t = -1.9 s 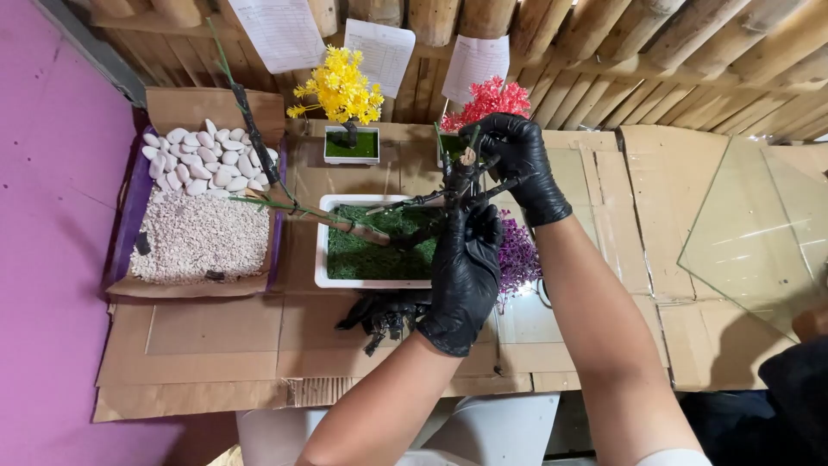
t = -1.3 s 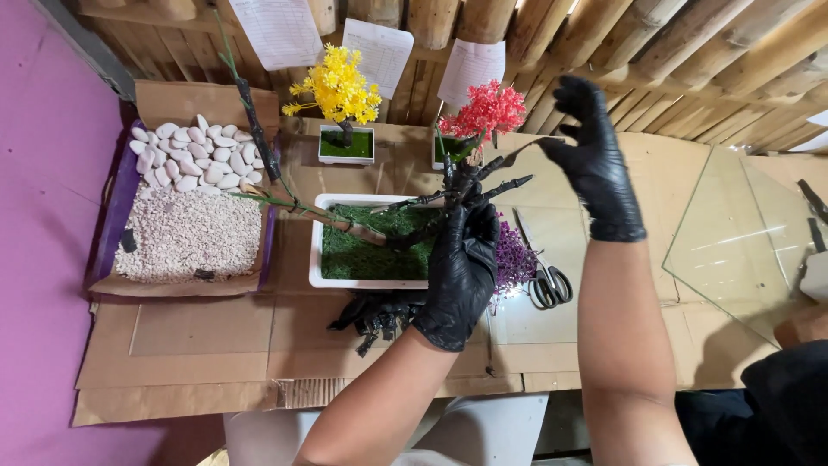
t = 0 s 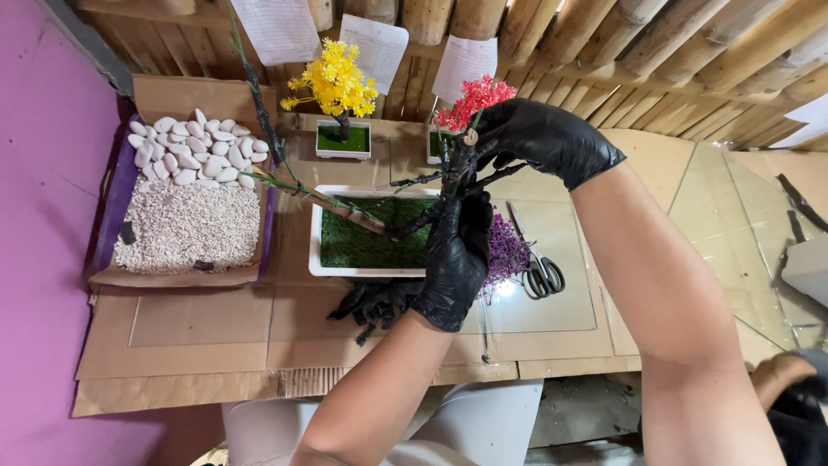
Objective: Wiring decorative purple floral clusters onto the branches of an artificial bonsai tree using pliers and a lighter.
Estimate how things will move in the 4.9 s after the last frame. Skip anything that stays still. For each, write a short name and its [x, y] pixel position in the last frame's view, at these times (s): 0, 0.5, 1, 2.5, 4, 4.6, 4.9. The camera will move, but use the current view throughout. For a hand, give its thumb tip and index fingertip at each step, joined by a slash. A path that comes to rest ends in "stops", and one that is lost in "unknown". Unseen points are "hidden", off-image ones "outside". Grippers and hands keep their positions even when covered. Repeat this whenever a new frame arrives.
black wrapping strip: [476, 163] [484, 158] [507, 138] [511, 225] [474, 161] [479, 146] [476, 158]
left hand: [455, 196]/[465, 187] [460, 195]/[467, 179] [457, 197]/[464, 180] [501, 202]/[492, 198] [469, 203]/[484, 186] [462, 196]/[466, 179] [464, 187]/[473, 178]
right hand: [474, 149]/[471, 141] [485, 134]/[483, 132] [501, 130]/[498, 121] [534, 248]/[543, 240] [463, 147]/[468, 139] [499, 117]/[479, 71] [508, 136]/[516, 131]

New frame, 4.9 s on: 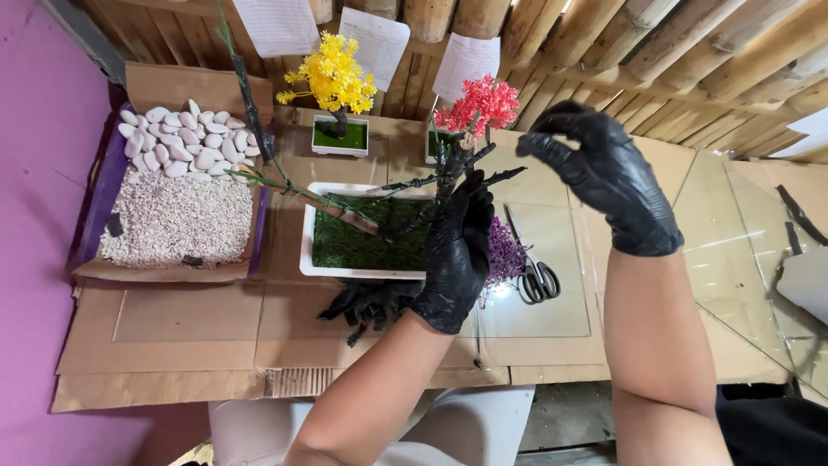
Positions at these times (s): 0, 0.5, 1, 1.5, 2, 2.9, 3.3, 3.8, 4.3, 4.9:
black wrapping strip: [476, 160] [471, 168] [491, 205] [496, 213] [484, 195] [483, 155] [488, 152] [501, 175] [497, 201] [494, 231]
left hand: [463, 189]/[472, 180] [462, 194]/[468, 184] [468, 194]/[474, 184] [493, 194]/[490, 185] [494, 199]/[497, 185] [474, 184]/[481, 177] [474, 184]/[476, 179] [478, 182]/[482, 170] [479, 177]/[479, 169] [502, 201]/[496, 197]
right hand: [510, 140]/[518, 135] [456, 177]/[455, 167] [509, 235]/[512, 232] [507, 238]/[506, 226] [485, 206]/[482, 190] [474, 130]/[475, 122] [491, 140]/[497, 152] [495, 184]/[497, 172] [508, 209]/[510, 210] [497, 245]/[499, 241]

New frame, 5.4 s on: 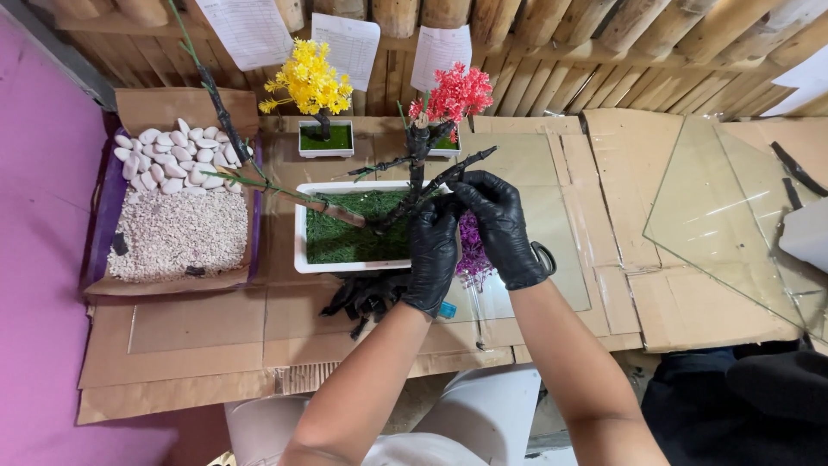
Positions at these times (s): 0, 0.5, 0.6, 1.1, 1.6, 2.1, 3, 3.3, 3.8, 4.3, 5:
black wrapping strip: [452, 185] [464, 175] [463, 172] [457, 148] [457, 122] [454, 140] [472, 180] [475, 185] [474, 168] [471, 153] [470, 151]
left hand: [461, 197]/[466, 196] [459, 199]/[450, 186] [461, 191]/[458, 168] [447, 173]/[465, 166] [450, 165]/[461, 157] [448, 164]/[456, 156] [455, 161]/[454, 156] [473, 160]/[459, 151] [480, 160]/[468, 150] [449, 160]/[461, 152] [448, 159]/[469, 154]
right hand: [451, 184]/[452, 177] [462, 184]/[464, 181] [459, 176]/[463, 171] [447, 138]/[448, 134] [447, 106]/[446, 93] [446, 141]/[451, 134] [480, 193]/[479, 190] [482, 192]/[477, 181] [460, 181]/[466, 170] [472, 142]/[473, 140] [479, 138]/[472, 131]

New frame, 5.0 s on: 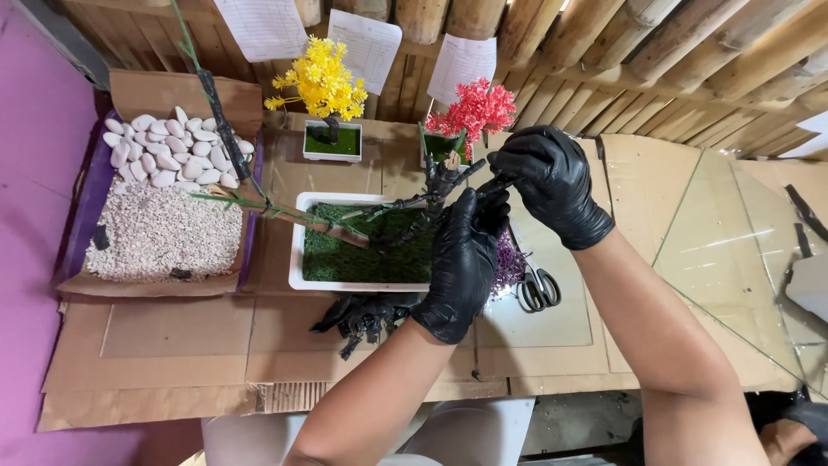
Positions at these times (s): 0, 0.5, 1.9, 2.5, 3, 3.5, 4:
black wrapping strip: [494, 184] [495, 163] [493, 186] stops
coil of black and silver wire: hidden outside outside outside [562, 416] [552, 183] [524, 170]
right hand: [506, 172]/[498, 162] [501, 140]/[495, 130] outside/[480, 458] [466, 458]/[471, 458] [561, 355]/[549, 345] [591, 196]/[572, 201] [557, 169]/[559, 182]

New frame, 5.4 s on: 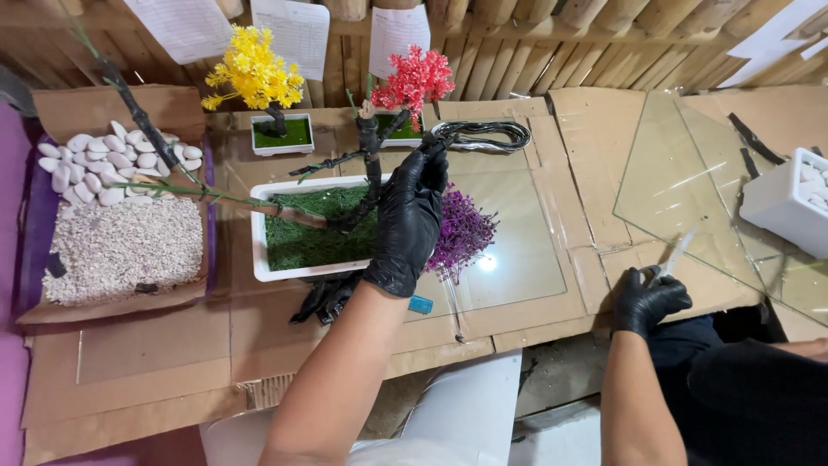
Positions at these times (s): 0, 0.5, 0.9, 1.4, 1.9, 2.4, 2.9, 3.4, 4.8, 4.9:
black wrapping strip: [437, 145] [431, 144] [425, 141] [426, 145] [427, 149] [429, 153] [425, 160] [425, 162] [436, 171] [435, 169]
black-handled scissors: [666, 269] [594, 302] [594, 302] [594, 302] [594, 302] hidden hidden hidden hidden hidden
left hand: [418, 161]/[426, 144] [417, 151]/[422, 144] [418, 151]/[423, 144] [419, 144]/[420, 142] [434, 162]/[431, 154] [433, 157]/[432, 156] [425, 247]/[427, 234] [352, 168]/[349, 150] [439, 152]/[434, 147] [433, 153]/[434, 148]
right hand: [639, 269]/[658, 282] [524, 183]/[540, 152] [412, 134]/[420, 125] [416, 159]/[416, 151] [425, 182]/[423, 175] [432, 147]/[431, 150] [425, 155]/[430, 156] [429, 161]/[425, 171] [440, 196]/[440, 191] [430, 247]/[424, 246]

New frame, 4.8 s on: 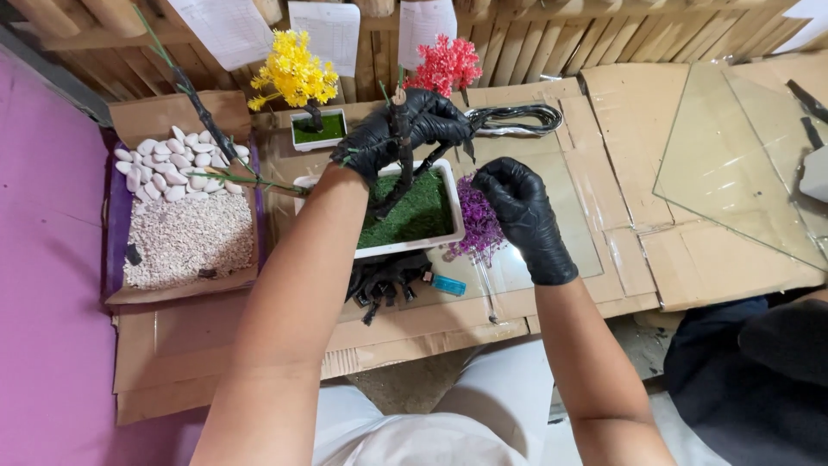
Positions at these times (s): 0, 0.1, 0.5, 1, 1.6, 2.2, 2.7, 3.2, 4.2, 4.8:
blue lighter: [446, 283] [446, 283] [439, 280] [471, 280] [475, 183] [479, 184] [466, 173] [459, 181] hidden [462, 183]
left hand: [471, 129]/[466, 125] [465, 131]/[466, 126] [470, 133]/[467, 125] [464, 127]/[465, 91] [460, 133]/[460, 94] [457, 135]/[461, 101] [461, 136]/[459, 95] [462, 133]/[459, 94] [455, 130]/[462, 104] [463, 121]/[468, 104]
right hand: [473, 174]/[473, 169] [465, 224]/[458, 223] [437, 300]/[441, 277] [464, 294]/[459, 286] [465, 175]/[467, 181] [462, 173]/[468, 186] [447, 164]/[453, 176] [429, 180]/[476, 145] [464, 130]/[459, 136] [474, 146]/[465, 141]

